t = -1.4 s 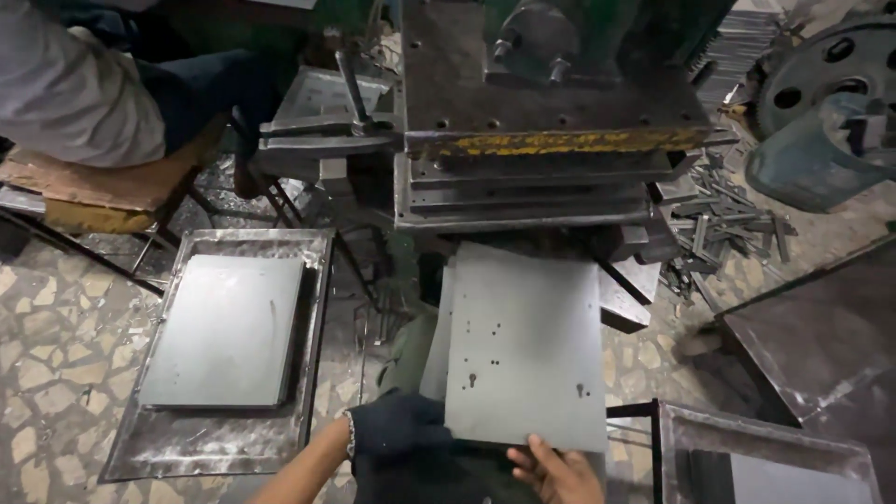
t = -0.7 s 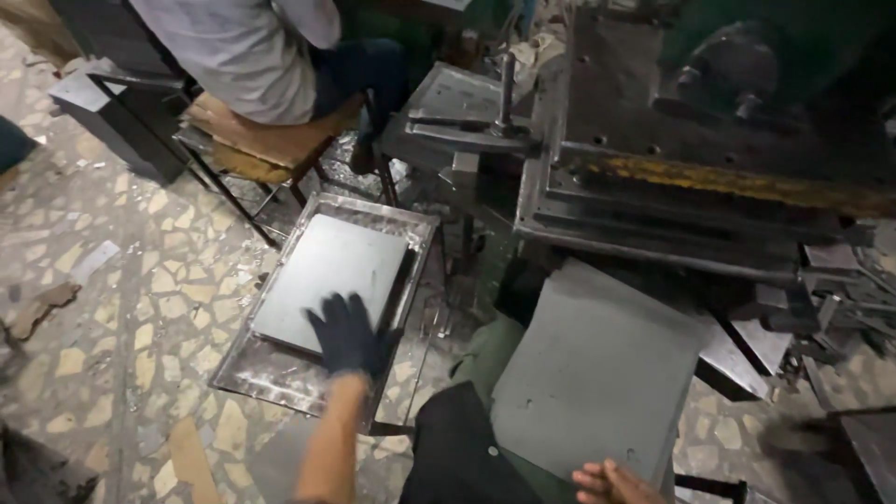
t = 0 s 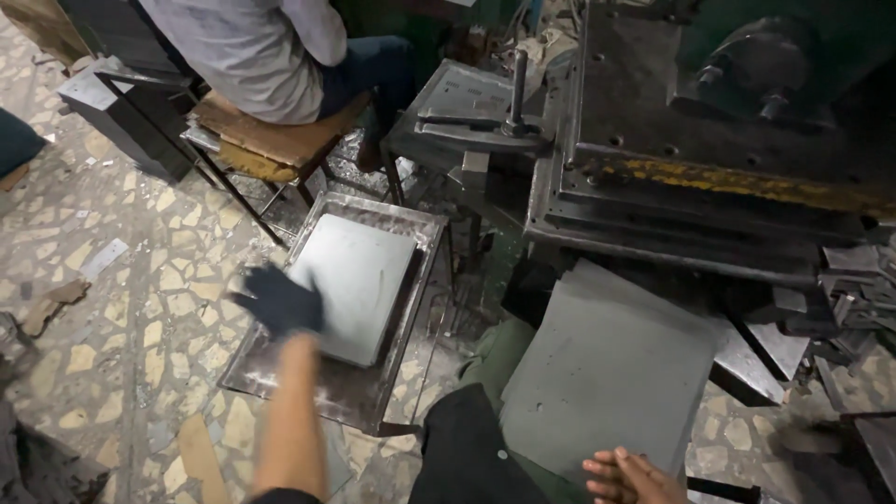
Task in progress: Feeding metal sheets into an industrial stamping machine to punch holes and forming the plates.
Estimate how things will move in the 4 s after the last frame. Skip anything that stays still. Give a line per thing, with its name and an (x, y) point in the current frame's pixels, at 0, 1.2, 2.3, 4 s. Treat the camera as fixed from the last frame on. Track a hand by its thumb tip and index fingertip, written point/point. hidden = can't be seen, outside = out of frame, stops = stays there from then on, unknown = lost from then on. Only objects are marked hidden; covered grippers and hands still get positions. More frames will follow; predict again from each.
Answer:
grey metal sheet: (347, 287) (348, 296) (359, 288) (661, 238)
left hand: (317, 273)/(280, 267) (482, 304)/(467, 262) (286, 341)/(286, 327) unknown
right hand: (625, 458)/(600, 461) (613, 435)/(591, 443) (577, 441)/(554, 443) (648, 317)/(631, 323)

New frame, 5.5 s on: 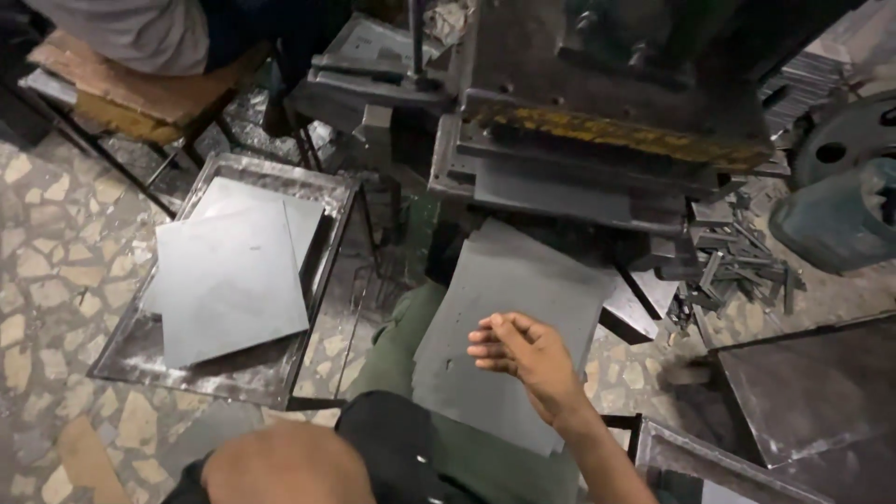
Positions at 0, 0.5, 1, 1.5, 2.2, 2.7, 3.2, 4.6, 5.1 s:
grey metal sheet: (553, 189) (553, 189) (553, 189) (577, 197) (577, 202) (556, 256) (527, 352) stops
grey metal sheet: (231, 283) (231, 283) (231, 283) (231, 283) (231, 283) (231, 283) (231, 283) (557, 273) (576, 204)
left hand: (313, 414)/(308, 425) (500, 398)/(494, 439) (497, 204)/(493, 216) (518, 202)/(513, 205) (520, 200)/(514, 211) (481, 336)/(465, 335) (418, 333)/(408, 327) (475, 274)/(479, 267) (519, 213)/(512, 219)
right hand: (497, 317)/(479, 328) (527, 291)/(510, 298) (580, 218)/(575, 224) (594, 215)/(593, 226) (593, 213)/(589, 223) (574, 335)/(563, 342) (524, 432)/(503, 443) (547, 346)/(534, 352) (567, 217)/(566, 225)

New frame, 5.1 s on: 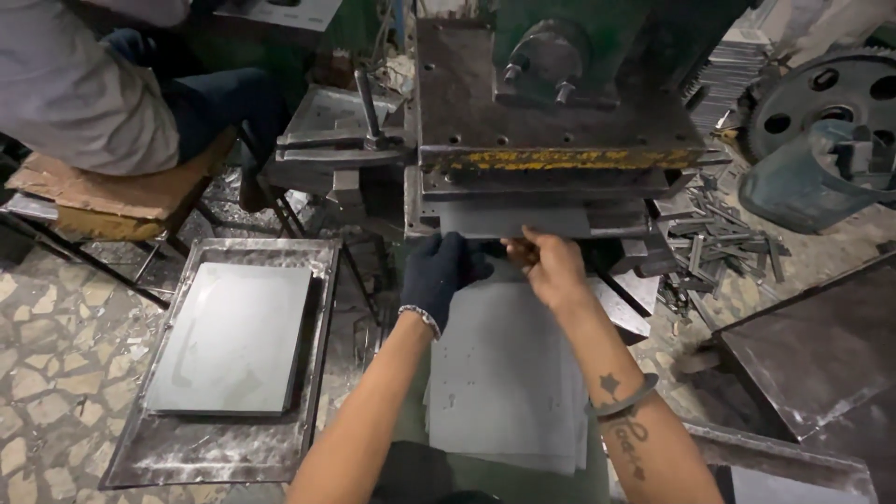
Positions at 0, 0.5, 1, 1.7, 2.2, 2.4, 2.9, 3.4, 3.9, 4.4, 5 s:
grey metal sheet: (514, 217) (536, 210) (535, 210) (540, 214) (535, 242) (515, 326) (475, 369) stops
grey metal sheet: (228, 336) (228, 336) (228, 336) (228, 336) (228, 336) (229, 339) (231, 352) (270, 283) (470, 268) (492, 219) (519, 216)
left hand: (473, 232)/(470, 239) (483, 230)/(480, 238) (482, 232)/(483, 241) (489, 228)/(487, 247) (366, 283)/(367, 288) (205, 271)/(206, 277) (301, 366)/(264, 347) (216, 333)/(226, 323) (401, 278)/(413, 272) (441, 229)/(439, 231) (475, 225)/(464, 230)
right hand: (523, 228)/(525, 235) (539, 224)/(540, 231) (540, 223)/(540, 227) (543, 221)/(543, 225) (555, 289)/(543, 299) (559, 420)/(542, 427) unknown

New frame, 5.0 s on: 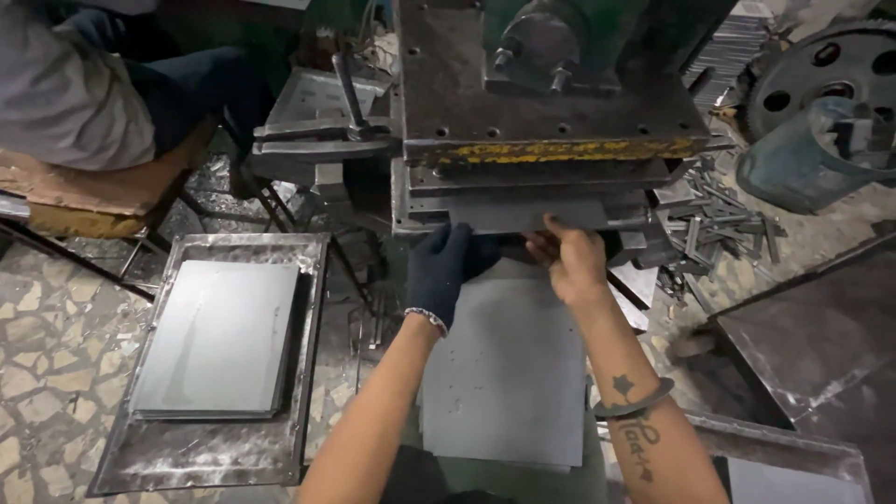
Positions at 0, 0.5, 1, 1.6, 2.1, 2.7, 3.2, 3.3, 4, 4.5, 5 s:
grey metal sheet: (525, 210) (533, 210) (533, 214) (527, 339) (493, 361) stops
grey metal sheet: (217, 336) (217, 336) (217, 336) (217, 336) (195, 346) (211, 336) (218, 341) (212, 346) (220, 355) (214, 359) (213, 369)
left hand: (480, 221)/(468, 224) (485, 223)/(479, 228) (487, 225)/(478, 231) (454, 439)/(427, 434) (290, 285)/(277, 282) (275, 378)/(259, 360) (223, 331)/(174, 329) (284, 365)/(234, 355) (186, 370)/(114, 351) (335, 278)/(304, 257) (191, 407)/(147, 417)
right hand: (550, 214)/(555, 222) (554, 213)/(556, 222) (553, 210)/(555, 222) (557, 425)/(552, 428) (558, 426)/(540, 442) (531, 426)/(516, 442) (537, 429)/(521, 444) (546, 435)/(530, 448) (523, 430)/(508, 447) (529, 410)/(517, 427) (513, 428)/(502, 446)

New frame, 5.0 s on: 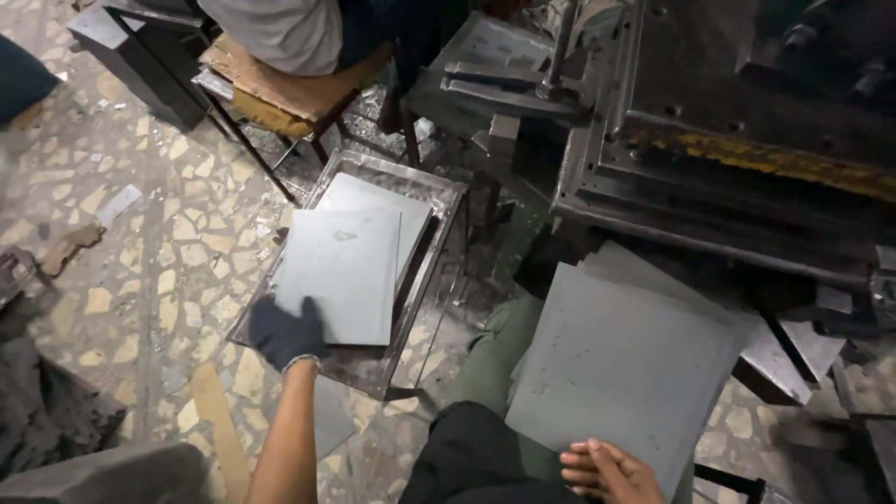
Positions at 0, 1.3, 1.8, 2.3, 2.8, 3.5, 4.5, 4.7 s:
grey metal sheet: (336, 277) (351, 273) (346, 266) (305, 329) (603, 320) (781, 245) (818, 248) (818, 256)
left hand: (308, 302)/(274, 297) (347, 311)/(296, 303) (345, 310)/(301, 306) (240, 383)/(252, 389) (455, 324)/(462, 323) (625, 229)/(617, 230) (648, 235)/(640, 239) (648, 235)/(638, 241)
right hand: (594, 443)/(574, 455) (437, 330)/(437, 313) (436, 324)/(425, 306) (505, 402)/(485, 389) (555, 430)/(542, 406) (713, 241)/(710, 253) (740, 246)/(741, 259) (737, 246)/(738, 258)

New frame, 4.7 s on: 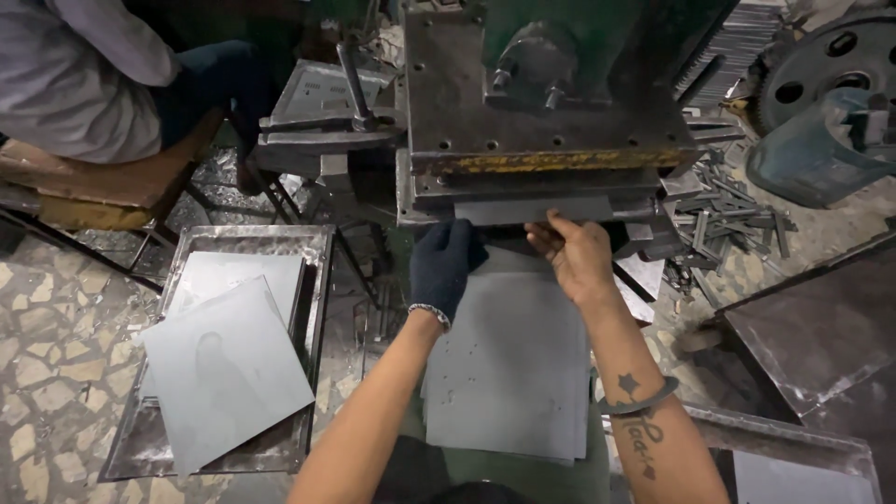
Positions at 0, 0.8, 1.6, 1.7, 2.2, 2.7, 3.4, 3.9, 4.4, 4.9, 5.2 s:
grey metal sheet: (532, 210) (520, 368) (451, 390) (451, 390) (451, 390) (451, 390) (451, 390) (451, 390) (451, 390) hidden hidden
grey metal sheet: (227, 372) (227, 372) (206, 379) (215, 366) (495, 283) (508, 204) (530, 208) (530, 204) (536, 213) (521, 351) (502, 372)
left hand: (473, 224)/(473, 230) (435, 453)/(420, 445) (145, 421)/(153, 453) (160, 419)/(163, 419) (429, 302)/(435, 293) (452, 218)/(449, 220) (487, 222)/(475, 227) (490, 219)/(475, 226) (478, 223)/(479, 231) (440, 440)/(424, 431) (405, 308)/(410, 307)
right hand: (551, 209)/(557, 218) (550, 454)/(537, 455) (524, 424)/(507, 436) (514, 423)/(498, 434) (522, 367)/(498, 375) (526, 212)/(529, 220) (547, 216)/(554, 221) (548, 213)/(554, 220) (552, 214)/(555, 219) (543, 447)/(529, 454) (585, 407)/(571, 406)

